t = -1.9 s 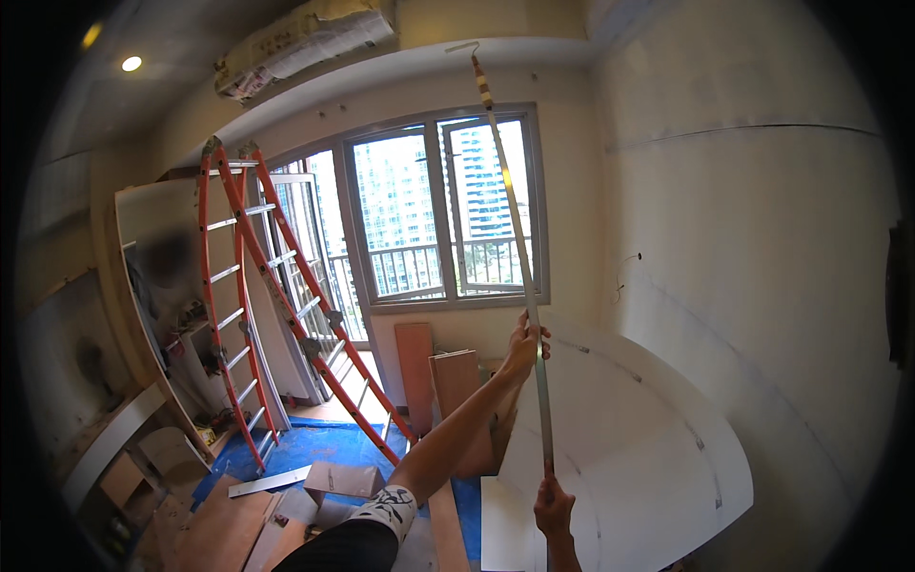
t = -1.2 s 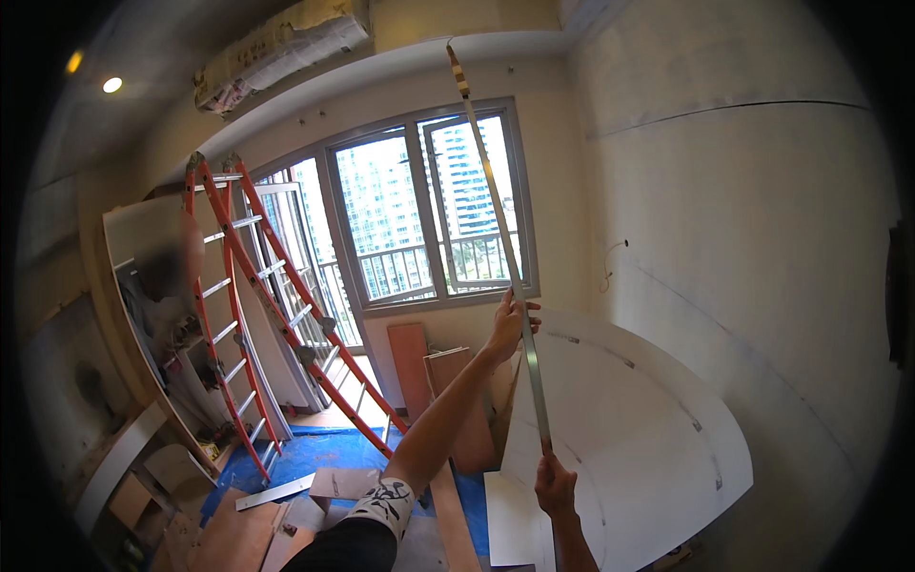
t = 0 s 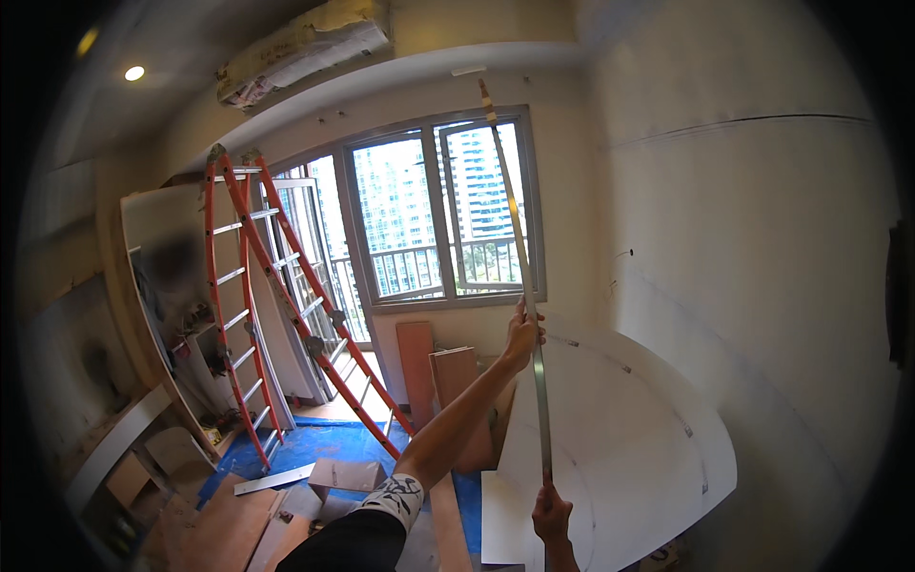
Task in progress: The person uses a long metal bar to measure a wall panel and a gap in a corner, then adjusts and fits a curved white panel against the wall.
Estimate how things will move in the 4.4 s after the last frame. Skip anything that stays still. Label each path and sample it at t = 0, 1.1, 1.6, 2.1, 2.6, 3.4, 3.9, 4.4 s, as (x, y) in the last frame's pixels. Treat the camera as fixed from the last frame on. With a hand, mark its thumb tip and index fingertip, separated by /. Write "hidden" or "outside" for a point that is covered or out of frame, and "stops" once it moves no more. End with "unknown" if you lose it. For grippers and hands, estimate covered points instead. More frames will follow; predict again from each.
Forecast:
long metal pole with small paint roller: (529, 297) (558, 276) (551, 296) (578, 293) (603, 275) (616, 161) (608, 193) (628, 190)
left hand: (533, 314)/(522, 296) (541, 272)/(539, 271) (549, 303)/(554, 294) (576, 302)/(580, 290) (567, 289)/(560, 286) (505, 341)/(501, 329) (501, 349)/(498, 336) (532, 367)/(526, 353)
right hand: (542, 490)/(548, 468) (578, 417)/(583, 395) (561, 471)/(569, 447) (583, 485)/(592, 461) (621, 378)/(623, 359) (640, 231)/(640, 219) (631, 271)/(632, 258) (647, 256)/(646, 243)

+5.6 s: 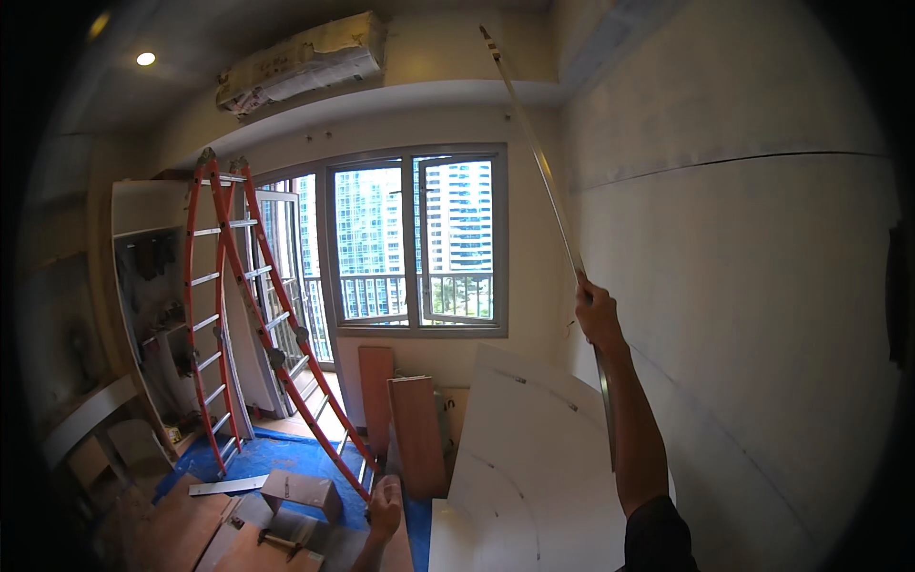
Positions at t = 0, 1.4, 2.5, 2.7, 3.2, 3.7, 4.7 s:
long metal pole with small paint roller: (563, 229) (533, 218) (480, 233) (481, 204) (485, 267) (465, 214) (458, 203)
left hand: (392, 487)/(384, 480) outside/(356, 565) (358, 564)/(343, 552) (359, 565)/(345, 556) outside/(348, 564) outside/(346, 566) outside/(340, 568)
right hand: (579, 290)/(579, 278) (549, 271)/(550, 253) (492, 295)/(498, 274) (488, 252)/(496, 239) (503, 366)/(509, 344) (471, 258)/(478, 239) (466, 252)/(473, 237)

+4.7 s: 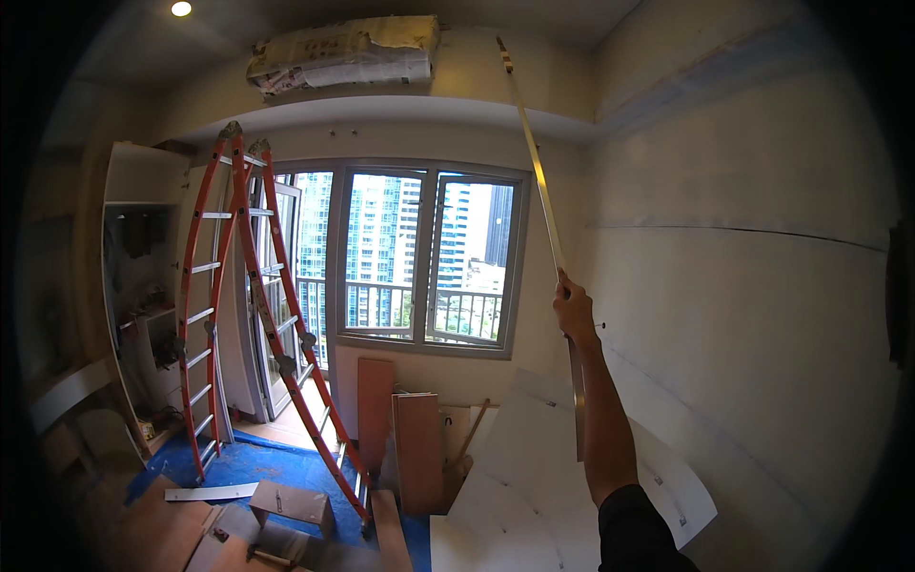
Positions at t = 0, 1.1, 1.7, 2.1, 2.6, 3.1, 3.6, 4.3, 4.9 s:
long metal pole with small paint roller: (553, 240) (535, 246) (522, 245) (510, 300) (514, 251) (512, 317) (508, 369) (588, 349) (601, 339)
left hand: outside outside outside outside outside (415, 491)/(404, 481) (511, 385)/(512, 381) (590, 356)/(588, 351) (603, 345)/(599, 341)
right hand: (559, 287)/(561, 273) (536, 294)/(540, 277) (525, 289)/(527, 275) (512, 387)/(517, 364) (519, 298)/(521, 283) (513, 415)/(519, 393) (511, 553)/(512, 545) (584, 515)/(589, 495) (602, 498)/(608, 477)

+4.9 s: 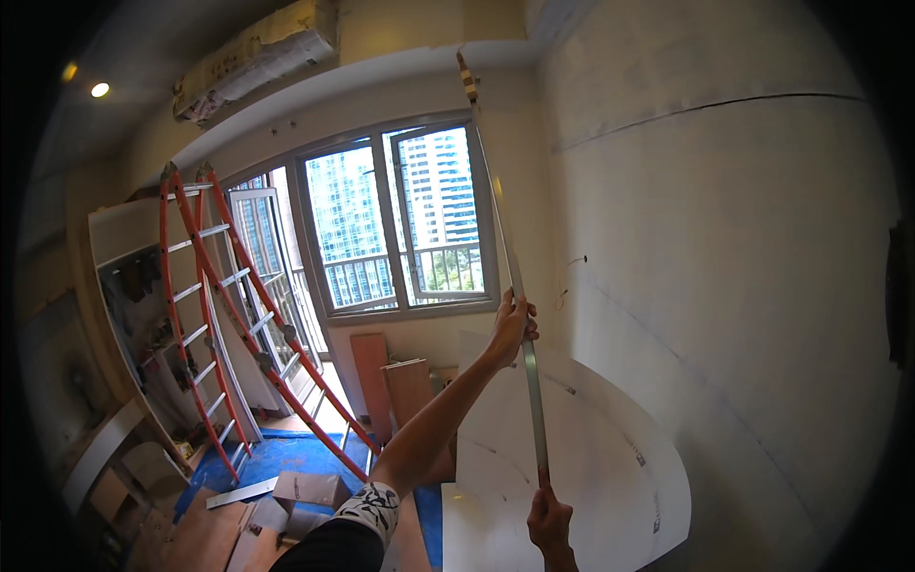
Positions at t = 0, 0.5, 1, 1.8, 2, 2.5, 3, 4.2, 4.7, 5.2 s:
long metal pole with small paint roller: (518, 289) (520, 282) (534, 279) (542, 181) (524, 230) (513, 295) (484, 286) (464, 305) (467, 300) (455, 282)
left hand: (523, 295)/(524, 290) (520, 288)/(526, 282) (536, 286)/(543, 279) (481, 238)/(483, 240) (479, 246)/(479, 245) (510, 291)/(517, 292) (482, 279)/(491, 280) (466, 314)/(460, 296) (466, 328)/(462, 305) (457, 295)/(455, 279)
right hand: (538, 494)/(545, 467) (548, 480)/(555, 452) (570, 481)/(577, 450) (554, 236)/(555, 222) (544, 302)/(546, 281) (537, 503)/(546, 478) (513, 491)/(520, 464) (484, 502)/(486, 495) (487, 518)/(486, 516) (474, 482)/(480, 457)

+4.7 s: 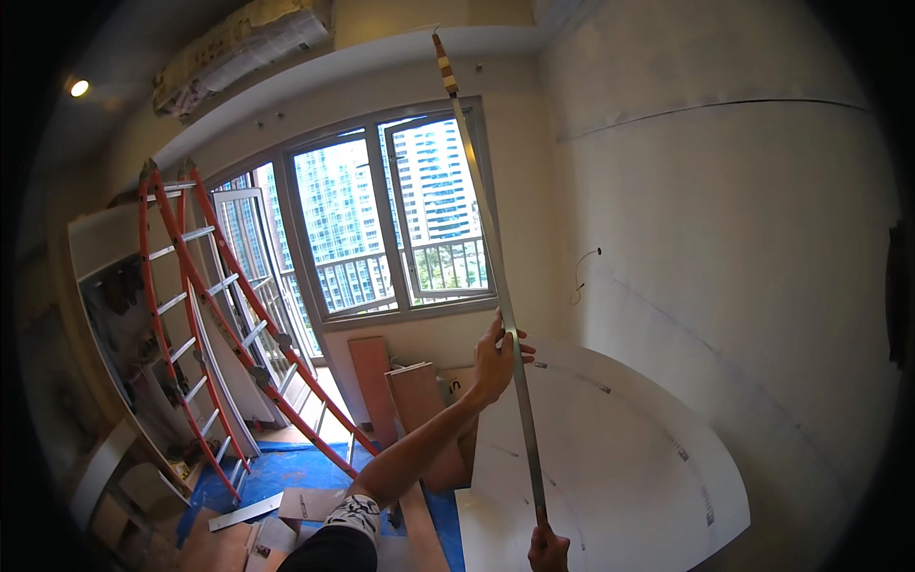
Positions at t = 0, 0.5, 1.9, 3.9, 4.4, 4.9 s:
long metal pole with small paint roller: (505, 300) (492, 281) (488, 228) (692, 348) (688, 414) (686, 188)
left hand: (509, 333)/(500, 307) (493, 295)/(487, 277) (483, 230)/(466, 230) (710, 353)/(711, 351) (708, 346)/(699, 340) (661, 177)/(630, 135)
right hand: (535, 533)/(533, 530) (526, 500)/(531, 473) (533, 415)/(536, 387) (632, 175)/(619, 169) (722, 413)/(700, 425) (731, 398)/(720, 428)

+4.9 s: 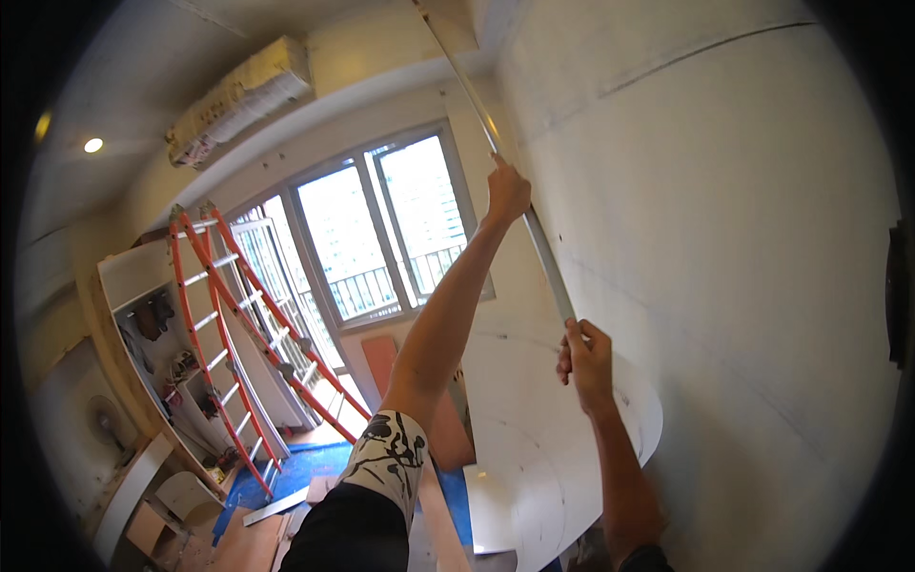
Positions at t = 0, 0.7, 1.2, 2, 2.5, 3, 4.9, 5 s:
long metal pole with small paint roller: (509, 179) (533, 242) (508, 156) (515, 160) (544, 285) (500, 176) (523, 162) (534, 159)
left hand: (517, 173)/(492, 149) (538, 257)/(517, 240) (509, 154)/(503, 159) (512, 154)/(505, 156) (561, 315)/(542, 295) (507, 171)/(495, 167) (519, 150)/(512, 146) (520, 150)/(515, 149)
right hand: (570, 319)/(567, 344) (570, 452)/(563, 454) (551, 317)/(538, 318) (560, 318)/(546, 314) (590, 500)/(583, 494) (549, 345)/(538, 346) (571, 323)/(564, 327) (571, 322)/(564, 326)

